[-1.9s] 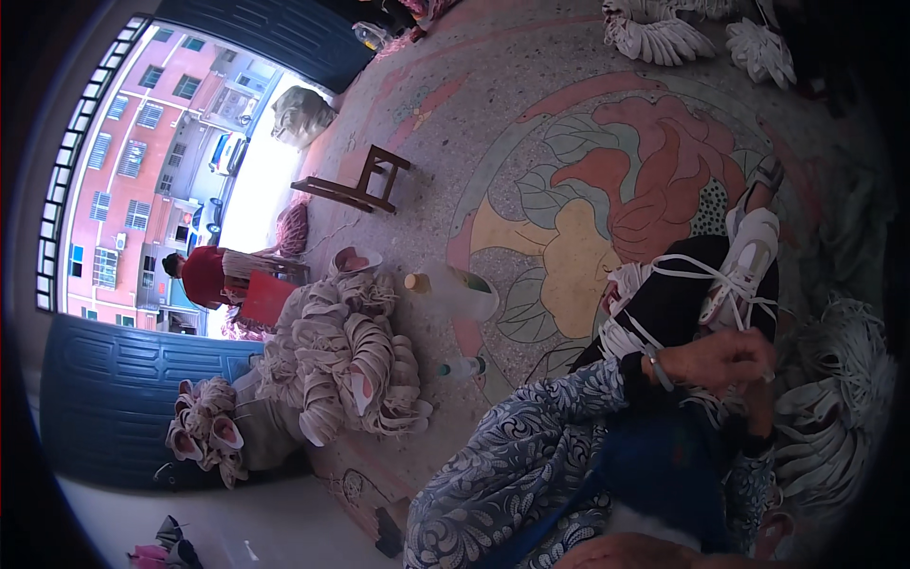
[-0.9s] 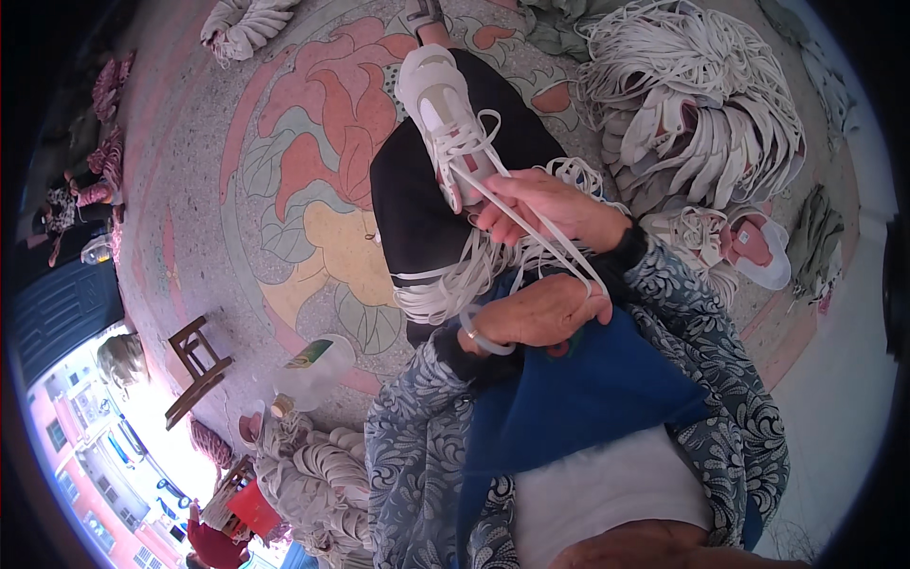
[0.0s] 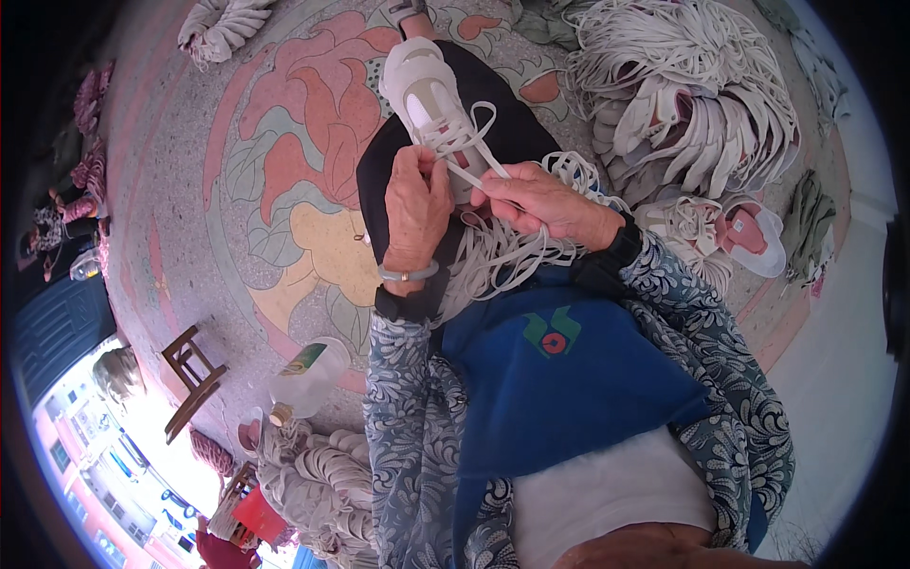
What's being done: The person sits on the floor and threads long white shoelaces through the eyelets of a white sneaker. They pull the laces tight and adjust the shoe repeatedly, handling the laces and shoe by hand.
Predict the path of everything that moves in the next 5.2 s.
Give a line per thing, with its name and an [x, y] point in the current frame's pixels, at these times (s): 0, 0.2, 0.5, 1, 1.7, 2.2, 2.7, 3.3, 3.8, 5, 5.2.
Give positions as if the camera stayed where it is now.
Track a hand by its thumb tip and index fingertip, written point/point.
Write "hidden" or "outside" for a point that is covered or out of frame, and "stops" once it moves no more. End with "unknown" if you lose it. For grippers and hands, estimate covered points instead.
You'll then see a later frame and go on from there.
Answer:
white sneaker with pink trim: [435, 114] [435, 112] [435, 114] [432, 116] [437, 118] [437, 122] [435, 120] [437, 124] [439, 134] stops
long white shoelace: [465, 145] [464, 144] [465, 145] [468, 152] [469, 166] [461, 173] [465, 169] [460, 170] [461, 176] [444, 153] [446, 153]
left hand: [437, 164]/[430, 159] [438, 159]/[432, 150] [434, 156]/[431, 153] [423, 163]/[422, 161] [441, 101]/[387, 91] [416, 185]/[436, 196] [441, 181]/[477, 185] [429, 201]/[468, 207] [465, 239]/[472, 223] [233, 381]/[235, 381] [214, 431]/[216, 431]
right hand: [485, 180]/[480, 205] [484, 181]/[478, 204] [491, 182]/[486, 209] [507, 237]/[516, 262] [515, 340]/[531, 332] [485, 339]/[503, 327] [483, 352]/[508, 339] [505, 356]/[513, 343] [503, 358]/[502, 344] [571, 83]/[565, 90] [588, 53]/[580, 55]

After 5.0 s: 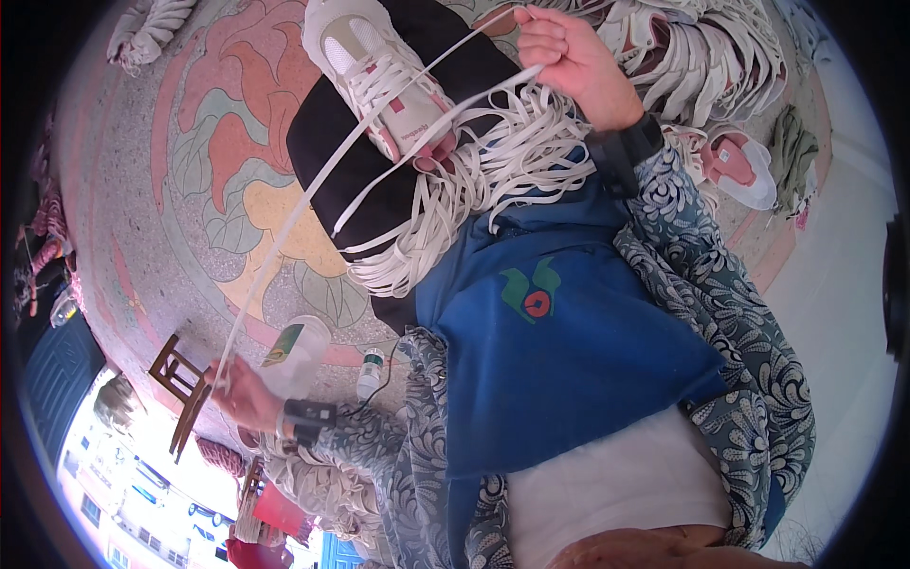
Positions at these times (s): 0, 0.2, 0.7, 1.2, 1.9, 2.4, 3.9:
left hand: [212, 389]/[214, 388] [208, 442]/[210, 442] [201, 374]/[191, 361] [368, 139]/[369, 134] [352, 150]/[353, 144] [349, 128]/[344, 129] [363, 111]/[354, 107]
right hand: [534, 6]/[526, 13] outside outside/[528, 6] [455, 75]/[446, 67] [470, 107]/[459, 91] [472, 68]/[477, 65] [431, 71]/[437, 69]

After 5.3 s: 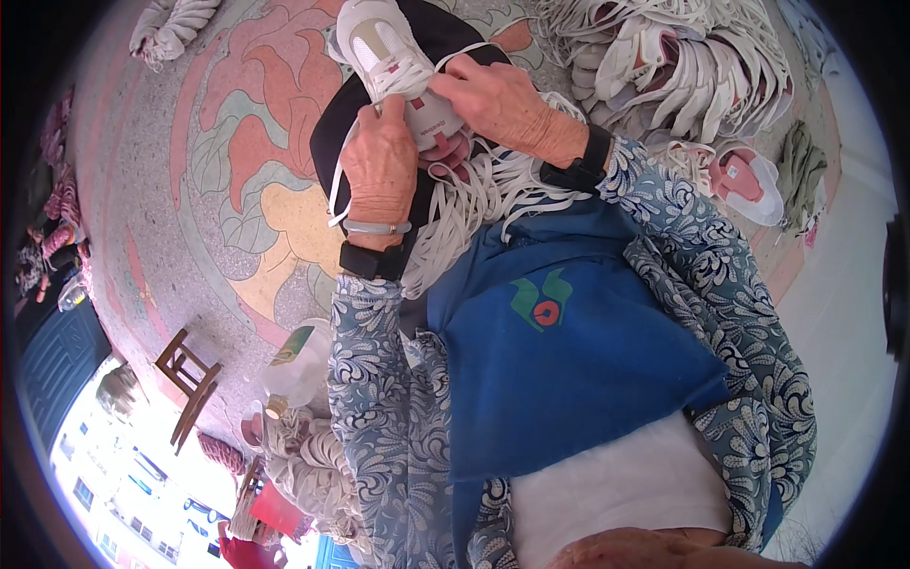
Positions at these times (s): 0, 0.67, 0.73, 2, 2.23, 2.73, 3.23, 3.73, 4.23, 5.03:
white sneaker with pink trim: [401, 83] [401, 84] [402, 82] [396, 78] [396, 70] [395, 65] [399, 67] [403, 69] stops
long white shoelace: [404, 84] [405, 83] [406, 81] [423, 85] [418, 81] [414, 80] [417, 78] [421, 81] stops
left hand: [398, 123]/[396, 109] [476, 172]/[466, 166] [474, 172]/[465, 164] [409, 116]/[404, 119] [410, 115]/[404, 117] [415, 111]/[410, 116] [416, 111]/[415, 107] [415, 113]/[410, 115] [409, 107]/[407, 106] [417, 107]/[406, 110]
right hand: [460, 98]/[441, 86] [462, 107]/[439, 84] [459, 105]/[441, 85] [469, 196]/[470, 196] [457, 120]/[451, 116] [445, 107]/[443, 97] stops

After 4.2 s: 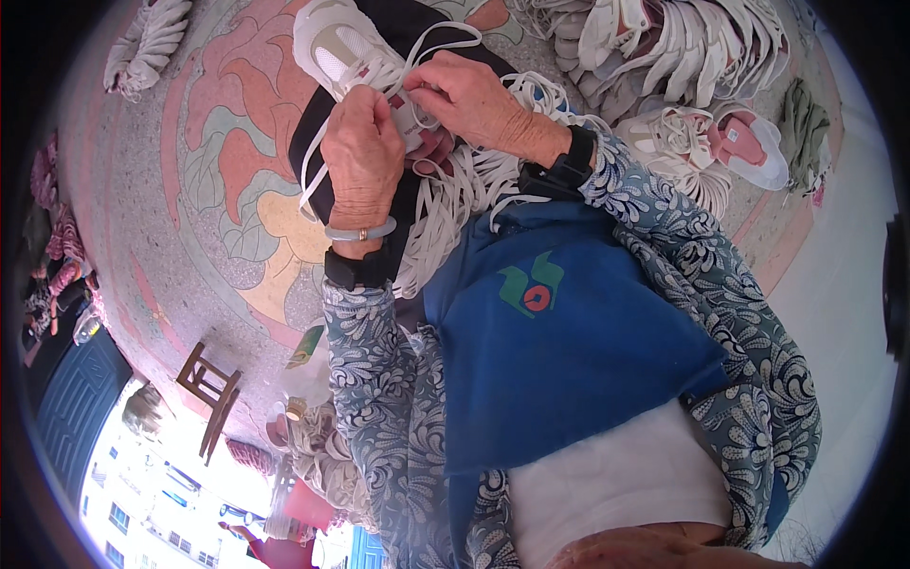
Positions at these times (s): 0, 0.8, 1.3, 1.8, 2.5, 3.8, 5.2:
white sneaker with pink trim: [365, 73] [365, 77] [361, 79] [363, 94] [364, 92] [365, 79] [359, 63]
long white shoelace: [390, 80] [389, 83] [394, 84] [386, 102] [380, 98] [380, 88] [391, 66]
left hand: [380, 107]/[377, 107] [388, 106]/[377, 111] [419, 109]/[417, 94] [680, 270]/[696, 262] [383, 124]/[380, 132] [384, 113]/[375, 117] [378, 114]/[371, 109]
right hand: [418, 97]/[414, 87] [413, 101]/[413, 88] [457, 101]/[458, 90] [491, 24]/[472, 26] [419, 109]/[416, 96] [417, 93]/[414, 84] [407, 118]/[388, 98]

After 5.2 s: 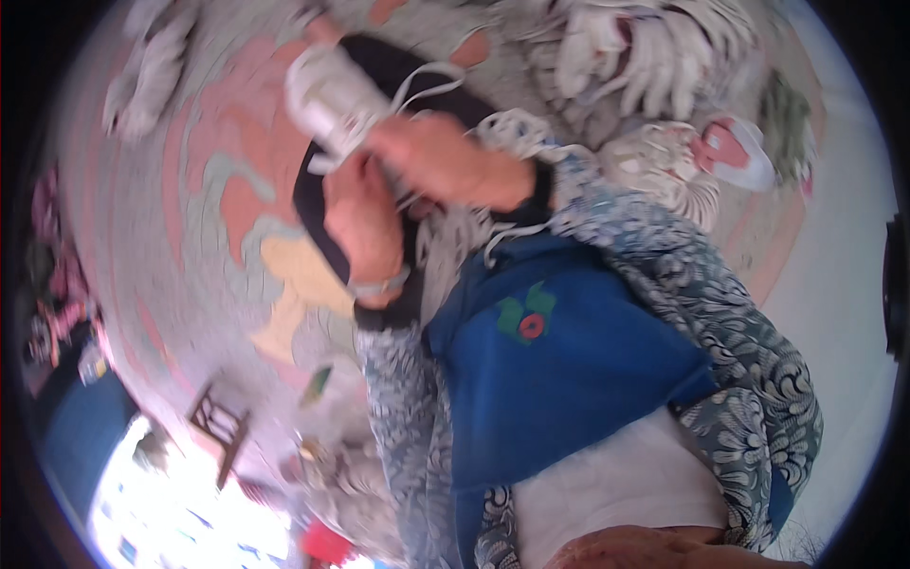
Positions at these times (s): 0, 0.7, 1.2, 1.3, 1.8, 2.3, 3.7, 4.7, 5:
white sneaker with pink trim: [350, 118] [366, 119] [364, 124] [364, 124] [364, 124] [364, 124] [353, 139] stops
long white shoelace: [380, 118] [380, 114] [382, 132] [382, 133] [382, 148] [377, 159] [356, 145] [359, 153] [366, 151]
left hand: [372, 166]/[365, 161] [368, 170]/[361, 165] [285, 227]/[300, 240] [284, 235]/[295, 246] [183, 424]/[182, 426] [235, 479]/[232, 476] [367, 169]/[356, 184] [382, 177]/[371, 188] [370, 177]/[364, 192]
right hand: [399, 166]/[380, 149] [388, 158]/[389, 142] [377, 258]/[364, 235] [377, 274]/[374, 253] [466, 173]/[464, 164] [592, 15]/[593, 30] [379, 147]/[378, 137] [399, 151]/[393, 148] [405, 138]/[397, 132]

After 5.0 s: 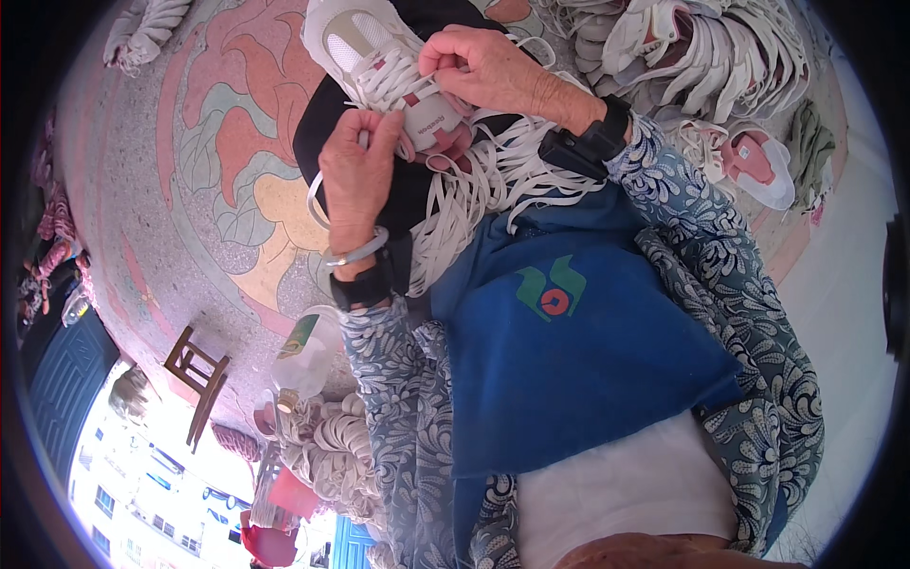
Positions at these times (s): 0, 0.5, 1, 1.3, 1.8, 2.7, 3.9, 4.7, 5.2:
left hand: [390, 113]/[380, 129] [394, 100]/[375, 111] [393, 101]/[382, 106] [382, 104]/[382, 114] [379, 101]/[378, 116] [388, 122]/[377, 130] [227, 217]/[234, 214] [370, 118]/[370, 120] [374, 113]/[368, 116]
right hand: [439, 77]/[430, 69] [437, 78]/[438, 61] [437, 76]/[439, 64] [430, 76]/[427, 68] [445, 81]/[457, 78] [449, 108]/[424, 79] [533, 29]/[518, 36] [501, 87]/[498, 77] [478, 90]/[481, 83]

